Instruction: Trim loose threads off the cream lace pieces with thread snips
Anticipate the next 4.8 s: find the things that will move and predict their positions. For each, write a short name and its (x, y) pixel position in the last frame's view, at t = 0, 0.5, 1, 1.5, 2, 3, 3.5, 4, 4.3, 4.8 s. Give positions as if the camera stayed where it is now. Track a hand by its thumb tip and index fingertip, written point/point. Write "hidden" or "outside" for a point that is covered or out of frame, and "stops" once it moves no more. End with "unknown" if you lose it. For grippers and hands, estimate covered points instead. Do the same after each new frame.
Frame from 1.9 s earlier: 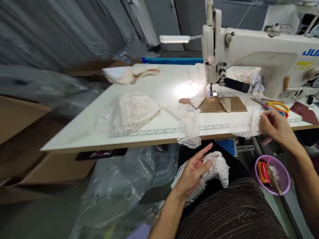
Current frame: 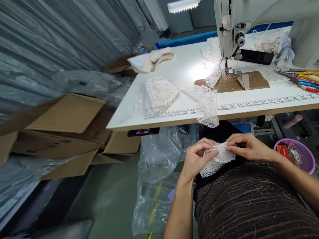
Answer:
blue thread snips: (307, 86) (307, 86) (307, 86) (307, 86) (307, 86) (307, 86) (299, 80) (285, 91) (231, 127) (222, 158)
cream lace piece: (221, 154) (219, 152) (219, 154) (212, 156) (212, 156) (212, 156) (212, 156) (212, 156) (212, 156) hidden
cream lace piece: (208, 109) (208, 109) (208, 109) (208, 109) (208, 109) (208, 109) (208, 109) (207, 108) (199, 123) (205, 163)
left hand: (220, 152)/(216, 151) (216, 148)/(206, 142) (215, 150)/(208, 142) (210, 134)/(208, 131) (205, 144)/(205, 145) unknown
right hand: (225, 150)/(224, 154) (221, 148)/(228, 146) (219, 150)/(219, 149) (233, 129)/(228, 130) (224, 141)/(220, 142) (220, 143)/(218, 139) (287, 84)/(288, 79) (258, 115)/(251, 108) (218, 126)/(215, 127) (208, 165)/(221, 170)

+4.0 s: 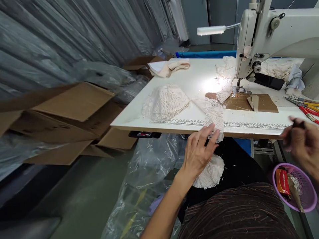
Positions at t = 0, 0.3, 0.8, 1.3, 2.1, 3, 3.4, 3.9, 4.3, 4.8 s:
blue thread snips: (297, 123) (237, 149) (223, 182) (223, 172) (216, 169) (225, 146) (225, 179) (214, 165) (214, 165) (225, 166)
cream lace piece: (214, 123) (204, 137) (204, 184) (211, 190) (208, 183) hidden hidden hidden hidden hidden
cream lace piece: hidden (205, 107) (205, 107) (205, 107) (205, 107) (210, 154) (215, 200) (208, 184) (207, 183) (209, 179)
left hand: (214, 141)/(218, 131) (198, 150)/(205, 147) (199, 165)/(204, 153) (214, 178)/(212, 166) (209, 173)/(213, 174) (217, 158)/(217, 162) (213, 179)/(214, 175) (212, 170)/(211, 171) (213, 168)/(210, 172) (207, 168)/(208, 156)
right hand: (267, 142)/(259, 132) (224, 146)/(219, 144) (207, 188)/(220, 196) (222, 174)/(221, 184) (213, 164)/(214, 176) (215, 148)/(216, 147) (215, 183)/(210, 183) (212, 161)/(217, 173) (212, 164)/(217, 174) (212, 169)/(218, 173)

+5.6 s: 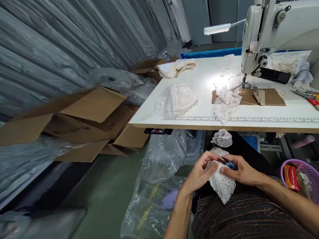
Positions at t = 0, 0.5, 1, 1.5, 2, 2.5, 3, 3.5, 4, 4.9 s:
blue thread snips: (229, 164) (239, 150) (248, 145) (234, 158) (223, 152) (223, 152) (239, 152) (242, 167) (233, 153) (237, 159)
cream lace piece: (222, 181) (219, 167) hidden hidden hidden hidden hidden hidden hidden hidden
cream lace piece: (222, 138) (223, 139) (234, 171) (220, 174) (219, 170) (218, 168) hidden hidden hidden hidden
cream lace piece: (224, 111) (224, 111) (224, 111) (224, 111) (224, 111) (224, 111) (220, 155) (228, 176) (226, 170) (223, 170)
left hand: (218, 163)/(217, 162) (223, 138)/(214, 133) (227, 171)/(217, 176) (223, 160)/(220, 156) (219, 155)/(221, 158) (221, 154)/(221, 155) (228, 161)/(229, 168) (234, 162)/(234, 160) (230, 158)/(230, 157) (227, 154)/(229, 155)
right hand: (220, 170)/(219, 171) (232, 148)/(232, 152) (240, 145)/(236, 148) (225, 159)/(228, 164) (222, 148)/(225, 159) (224, 150)/(229, 161) (227, 155)/(230, 154) (232, 168)/(227, 170) (234, 150)/(237, 164) (226, 163)/(231, 165)

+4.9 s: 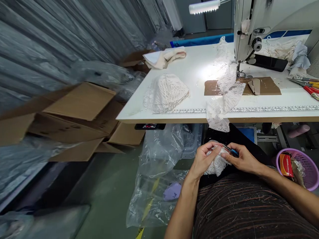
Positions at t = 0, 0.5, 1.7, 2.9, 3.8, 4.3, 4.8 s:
blue thread snips: (231, 151) (243, 137) (233, 154) (237, 150) (229, 146) (230, 146) outside
cream lace piece: hidden (233, 142) (219, 149) hidden hidden hidden hidden
cream lace piece: (217, 162) (218, 165) (219, 162) (220, 158) (214, 159) (214, 159) (299, 95)
left hand: (221, 146)/(223, 147) (220, 160)/(219, 147) (223, 159)/(219, 154) (223, 156)/(219, 154) (212, 153)/(208, 144) (211, 153)/(209, 147) (225, 129)/(221, 127)
right hand: (220, 155)/(225, 157) (231, 139)/(235, 142) (223, 158)/(222, 160) (226, 154)/(227, 157) (219, 149)/(222, 151) (221, 149)/(223, 153) (317, 76)/(312, 80)

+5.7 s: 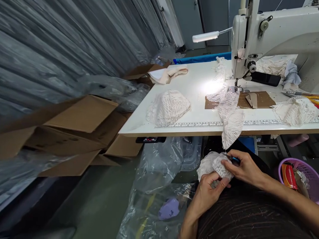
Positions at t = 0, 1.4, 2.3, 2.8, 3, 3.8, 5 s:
blue thread snips: (233, 159) (223, 163) (234, 155) (236, 164) (240, 181) (225, 155) (232, 154)
cream lace piece: (222, 167) (217, 173) (218, 171) (213, 176) hidden hidden hidden
cream lace piece: (232, 128) (232, 128) (232, 128) (222, 157) (222, 188) (218, 176) (226, 187)
cream lace piece: (228, 102) (228, 102) (228, 102) (228, 102) (229, 135) (231, 129) (231, 129)
left hand: (226, 176)/(225, 183) (221, 166)/(221, 167) (222, 163)/(222, 164) (218, 160)/(218, 150) (224, 170)/(229, 163) (223, 161)/(224, 161) (225, 179)/(225, 165)
right hand: (223, 160)/(225, 164) (221, 161)/(225, 171) (224, 152)/(223, 152) (225, 165)/(223, 168) (230, 182)/(224, 185) (224, 152)/(228, 164) (223, 156)/(224, 159)

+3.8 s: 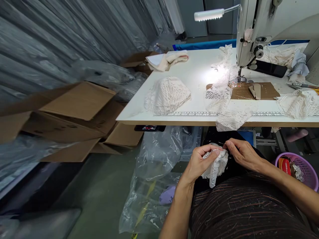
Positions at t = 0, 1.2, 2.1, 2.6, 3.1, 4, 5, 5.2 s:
blue thread snips: (224, 145) (232, 145) (232, 155) (234, 155) (236, 154) (234, 155) (241, 147) (268, 118)
cream lace piece: (217, 165) (225, 175) (220, 165) (217, 165) (218, 164) (216, 165) (232, 155) (246, 138)
left hand: (222, 151)/(223, 151) (225, 167)/(224, 155) (222, 162)/(217, 163) (219, 161)/(215, 159) (219, 158)/(212, 160) (216, 157)/(208, 149) (218, 145)/(215, 141) (212, 131)/(214, 129)
right hand: (224, 142)/(227, 154) (223, 146)/(224, 150) (223, 159)/(221, 161) (222, 160)/(225, 162) (222, 156)/(227, 160) (221, 155)/(224, 154) (231, 154)/(228, 155) (248, 120)/(247, 125)

